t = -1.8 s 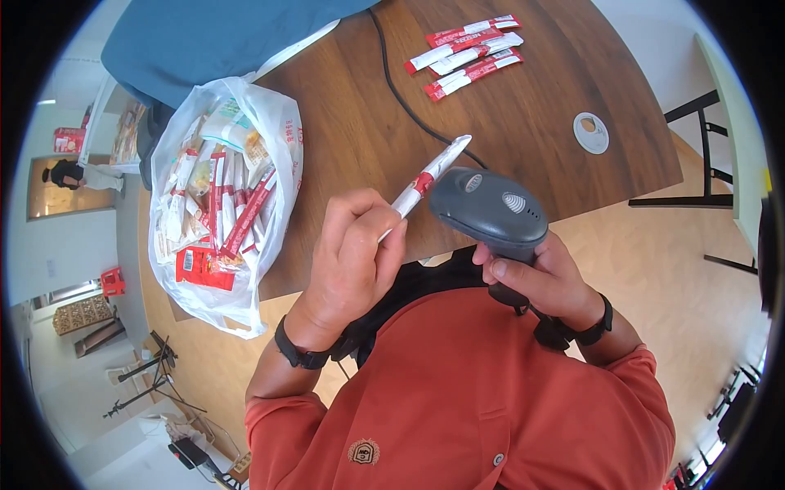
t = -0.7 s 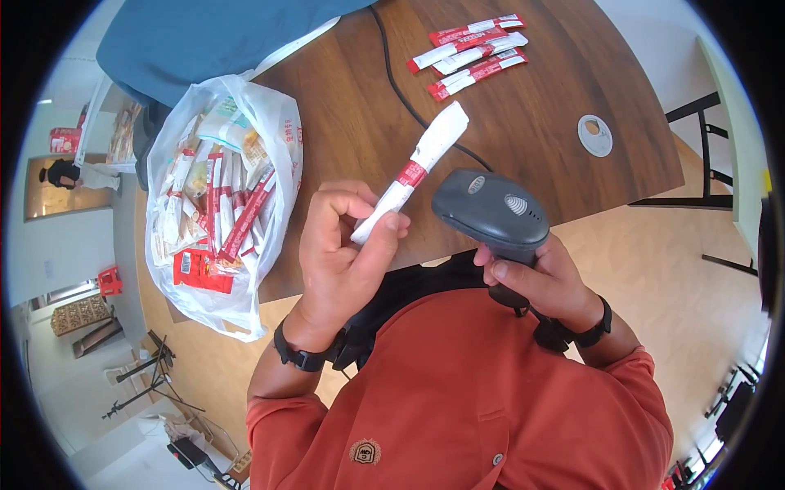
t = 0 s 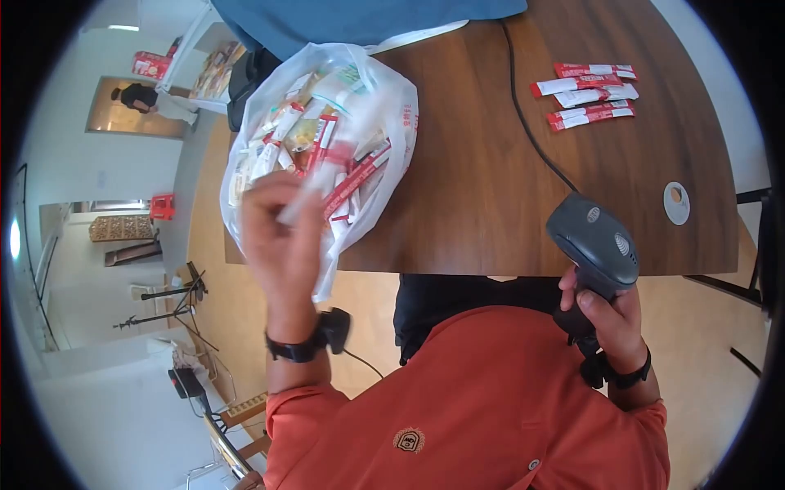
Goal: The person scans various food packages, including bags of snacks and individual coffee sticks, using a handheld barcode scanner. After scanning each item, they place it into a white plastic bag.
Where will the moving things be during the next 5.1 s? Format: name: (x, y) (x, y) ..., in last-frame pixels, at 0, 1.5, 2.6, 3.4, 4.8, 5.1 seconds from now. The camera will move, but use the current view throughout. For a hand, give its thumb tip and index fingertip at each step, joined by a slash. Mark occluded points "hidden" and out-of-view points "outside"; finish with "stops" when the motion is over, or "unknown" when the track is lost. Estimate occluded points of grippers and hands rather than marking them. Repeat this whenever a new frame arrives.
gray handheld barcode scanner: (594, 250) (632, 248) (612, 249) (613, 247) (639, 270) (607, 271)
mostly white coffee stick with red band: (339, 154) (300, 169) stops
red and white coffee stick: (591, 115) (527, 189) (511, 215) (270, 159) hidden hidden
red and white Nescafe coffee stick: (577, 83) (577, 83) (577, 83) (577, 83) (552, 193) (533, 210)
left hand: (319, 194)/(303, 198) (471, 213)/(471, 198) (459, 237)/(457, 224) (260, 197)/(257, 186) (510, 202)/(506, 198) (499, 234)/(488, 218)
right hand: (583, 293)/(573, 272) (618, 300)/(617, 273) (598, 302)/(597, 271) (601, 295)/(591, 267) (624, 319)/(621, 296) (590, 326)/(591, 298)

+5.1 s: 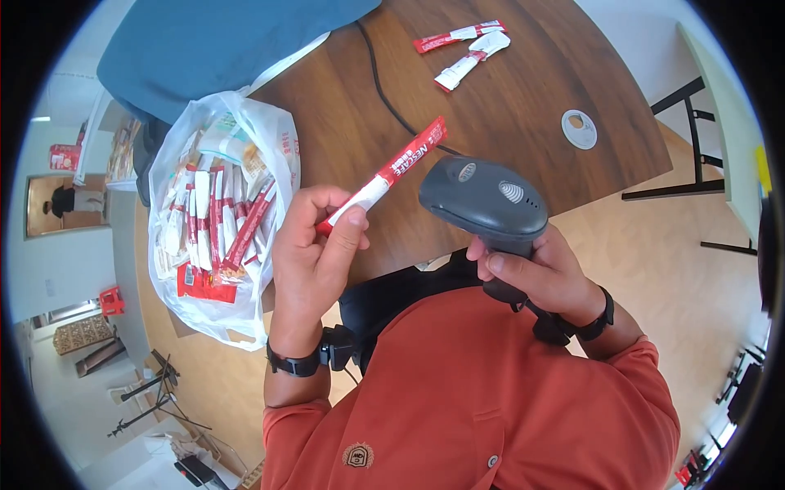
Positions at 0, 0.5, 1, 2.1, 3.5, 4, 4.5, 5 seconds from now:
gray handheld barcode scanner: (487, 206) (455, 209) (465, 205) (470, 199) (547, 184) (490, 205) (454, 210) (448, 209)
red and white Nescafe coffee stick: (384, 179) (355, 212) (360, 204) (250, 230) hidden hidden hidden hidden
crumpled white and red coffee stick: (473, 59) (473, 59) (473, 59) (473, 59) (449, 136) (410, 178) (375, 196) (370, 194)
left hand: (359, 212)/(349, 203) (338, 244)/(328, 232) (343, 237)/(334, 226) (240, 263)/(235, 252) (416, 169)/(400, 162) (391, 212)/(371, 207) (364, 230)/(344, 227) (361, 229)/(342, 226)
right hand: (493, 265)/(482, 238) (462, 264)/(451, 246) (470, 257)/(459, 243) (473, 249)/(458, 237) (551, 239)/(540, 214) (496, 263)/(486, 238) (461, 264)/(450, 241) (459, 258)/(443, 242)

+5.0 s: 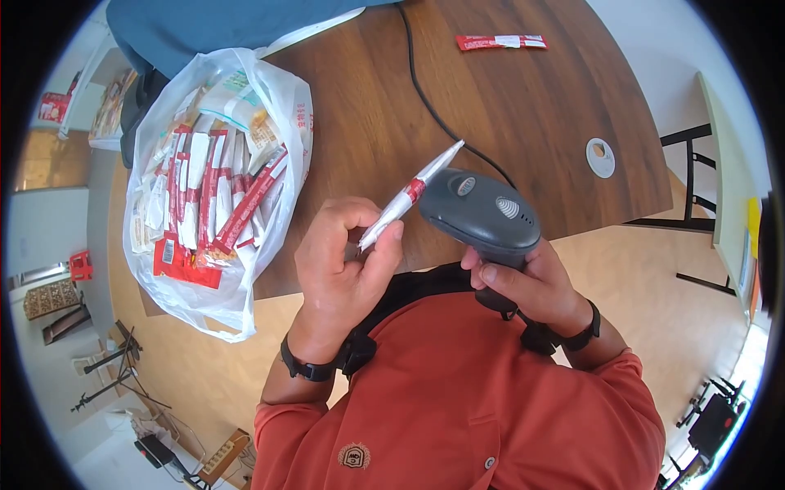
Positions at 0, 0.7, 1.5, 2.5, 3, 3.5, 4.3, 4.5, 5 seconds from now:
gray handheld barcode scanner: (483, 218) (491, 213) (491, 208) (517, 202) (592, 228) (607, 220) (568, 211) (552, 213) (514, 213)
crumpled white and red coffee stick: (413, 191) (414, 180) (425, 180) (168, 180) hidden hidden (165, 180) stops
red coffee stick with white band: (502, 42) (502, 42) (502, 42) (502, 42) (501, 43) (483, 78) (457, 188) (436, 196) (396, 215)
left hand: (393, 227)/(375, 221) (398, 216)/(384, 206) (394, 222)/(399, 211) (173, 201)/(164, 188) (475, 44)/(472, 24) (466, 86)/(456, 76) (433, 217)/(425, 208) (410, 228)/(400, 220) (365, 245)/(354, 238)
right hand: (488, 270)/(473, 251) (492, 267)/(482, 247) (492, 259)/(481, 245) (521, 253)/(507, 233) (589, 281)/(578, 263) (606, 262)/(590, 235) (570, 258)/(554, 228) (554, 261)/(538, 230) (514, 263)/(498, 232)

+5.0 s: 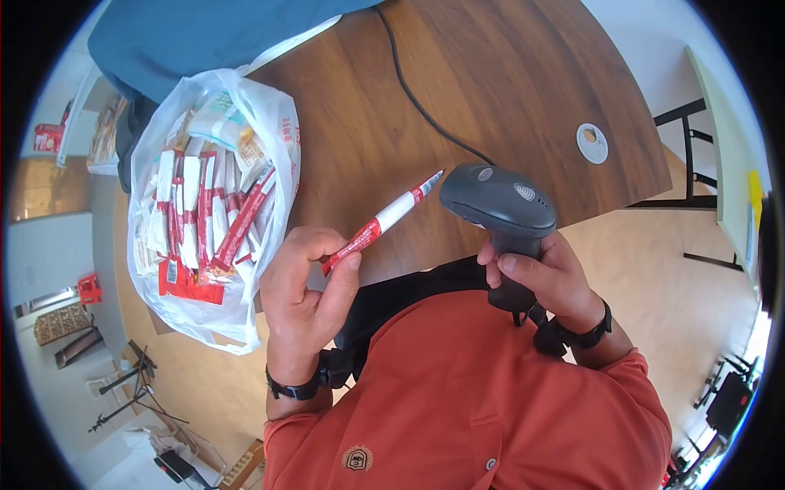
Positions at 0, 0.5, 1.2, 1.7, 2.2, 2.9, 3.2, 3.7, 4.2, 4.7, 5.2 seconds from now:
gray handheld barcode scanner: (502, 208) (471, 213) (464, 216) (463, 216) (466, 215) (466, 217) (463, 219) (462, 222) (464, 221) (470, 218) (482, 210)
red coffee stick with white band: (384, 220) (356, 235) (360, 234) (362, 233) (360, 233) (374, 230) (379, 229) (379, 222) (371, 217) stops
left hand: (353, 253)/(341, 248) (331, 264)/(320, 259) (339, 262)/(327, 259) stops
right hand: (505, 260)/(488, 229) (477, 263)/(460, 239) (470, 265)/(456, 243) (471, 264)/(457, 242) (473, 264)/(459, 240) (474, 266)/(459, 244) (474, 271)/(458, 246) (474, 276)/(457, 249) (473, 267)/(462, 250) (478, 266)/(464, 245) (486, 258)/(469, 233)

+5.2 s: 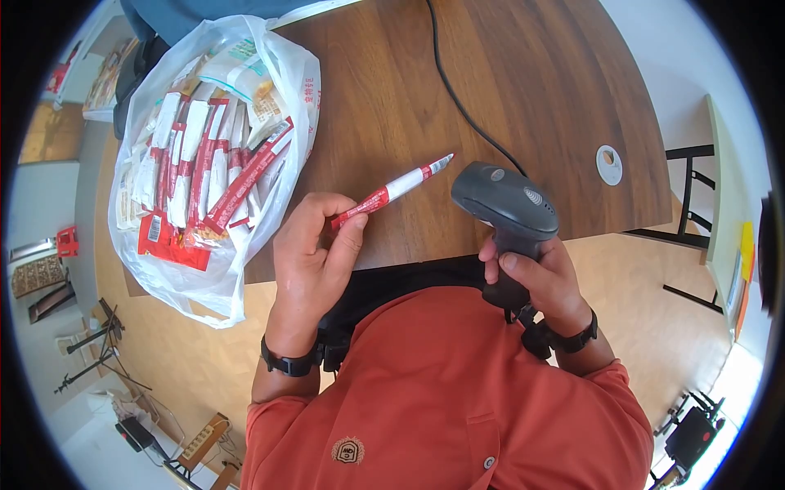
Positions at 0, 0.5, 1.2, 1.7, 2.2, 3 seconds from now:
red coffee stick with white band: (390, 192) (390, 194) (385, 195) (384, 197) (386, 200) (249, 172)
left hand: (360, 216)/(351, 214) (360, 218)/(353, 214) (354, 218)/(345, 216) (351, 224)/(341, 222) (357, 226)/(346, 224) (222, 224)/(204, 216)

